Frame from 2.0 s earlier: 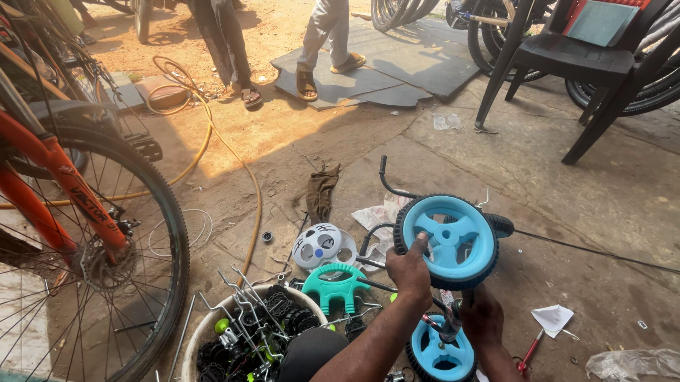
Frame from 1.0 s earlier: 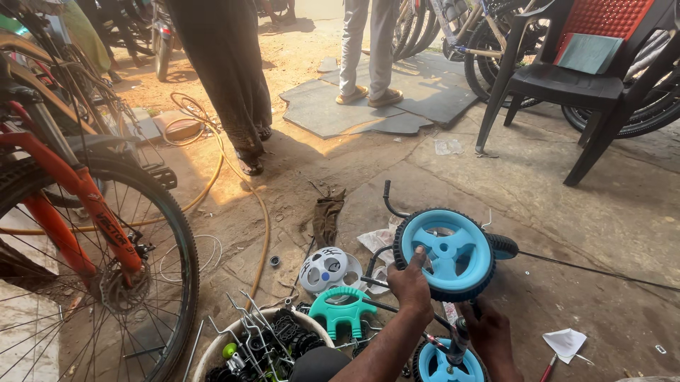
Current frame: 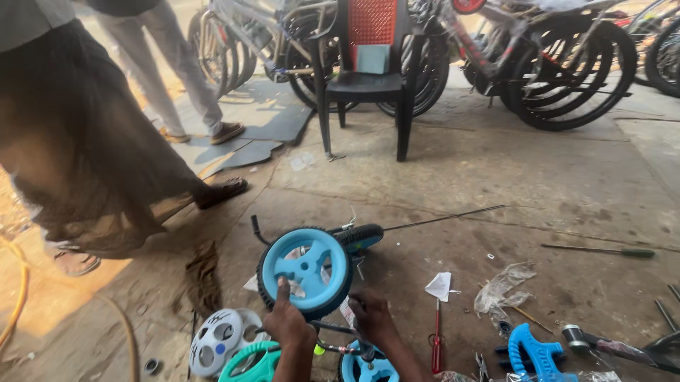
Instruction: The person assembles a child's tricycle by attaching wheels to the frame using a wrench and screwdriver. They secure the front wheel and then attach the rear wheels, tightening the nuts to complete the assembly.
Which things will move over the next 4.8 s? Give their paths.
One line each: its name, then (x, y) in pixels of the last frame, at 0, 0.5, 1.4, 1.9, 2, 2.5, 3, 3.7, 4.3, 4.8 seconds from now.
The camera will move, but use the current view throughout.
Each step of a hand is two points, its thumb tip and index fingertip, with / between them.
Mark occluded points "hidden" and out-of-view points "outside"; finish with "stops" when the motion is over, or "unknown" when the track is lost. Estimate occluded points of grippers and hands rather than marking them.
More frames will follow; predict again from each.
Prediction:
light blue wheel with black tire: (305, 268) (302, 266) (281, 255) (285, 253) (284, 255) (285, 263) (293, 261) (303, 264) (297, 259) (304, 260)
small green axle spacer: hidden hidden (359, 302) (363, 304) (364, 307) (354, 308) (355, 310) (356, 313) (374, 310) (378, 325)
left hand: (283, 277)/(290, 278) (277, 279)/(279, 281) (254, 273)/(259, 278) (257, 272)/(264, 277) (256, 273)/(261, 278) (259, 277)/(263, 285) (268, 277)/(271, 285) (276, 278)/(275, 280) (273, 275)/(274, 282) (279, 277)/(278, 281)
right hand: (351, 303)/(351, 299) (343, 313)/(344, 306) (341, 277)/(344, 281) (346, 289)/(341, 294) (346, 266)/(343, 276) (343, 290)/(339, 292) (352, 313)/(350, 305) (346, 314)/(354, 313) (381, 305)/(371, 302) (382, 319)/(370, 325)

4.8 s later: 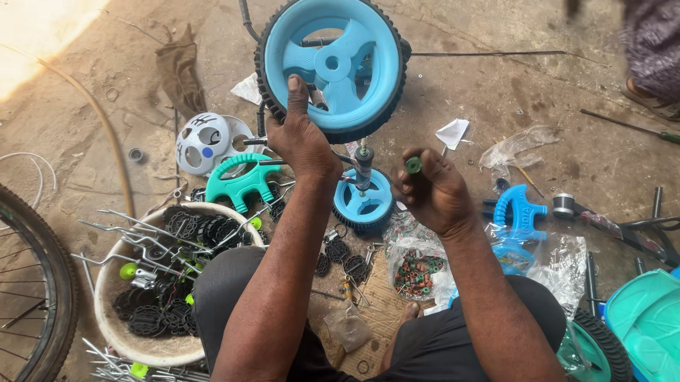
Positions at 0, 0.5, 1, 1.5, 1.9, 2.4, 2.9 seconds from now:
light blue wheel with black tire: (331, 64) (301, 59) (310, 66) (304, 57) (316, 63) (319, 74) (329, 69)
small green axle spacer: (413, 164) (400, 148) (390, 136) hidden hidden hidden (377, 135)
left hand: (294, 82)/(290, 89) (267, 75)/(264, 85) (271, 79)/(270, 90) (267, 78)/(271, 90) (279, 79)/(280, 90) (284, 86)/(284, 92) (294, 87)/(289, 94)
right hand: (423, 160)/(406, 164) (399, 246)/(399, 238) (400, 134)/(392, 126) (389, 129)/(389, 120) (373, 133)/(374, 124) (370, 135)/(372, 131) (370, 138)/(381, 137)

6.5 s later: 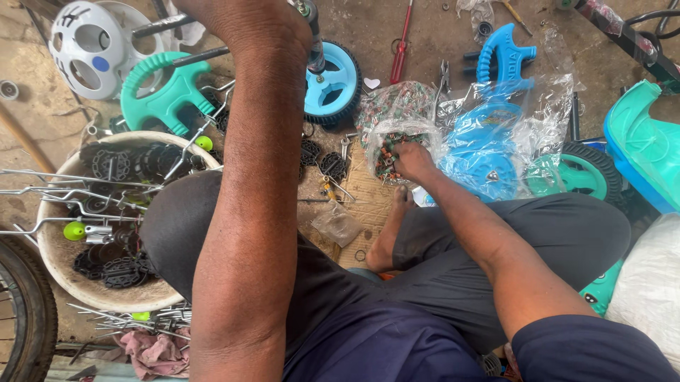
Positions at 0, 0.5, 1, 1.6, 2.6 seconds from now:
light blue wheel with black tire: hidden outside outside outside (314, 205)
small green axle spacer: hidden hidden (386, 128) outside outside
right hand: (397, 156)/(394, 147) (377, 166)/(380, 152) (387, 130)/(378, 126) outside outside

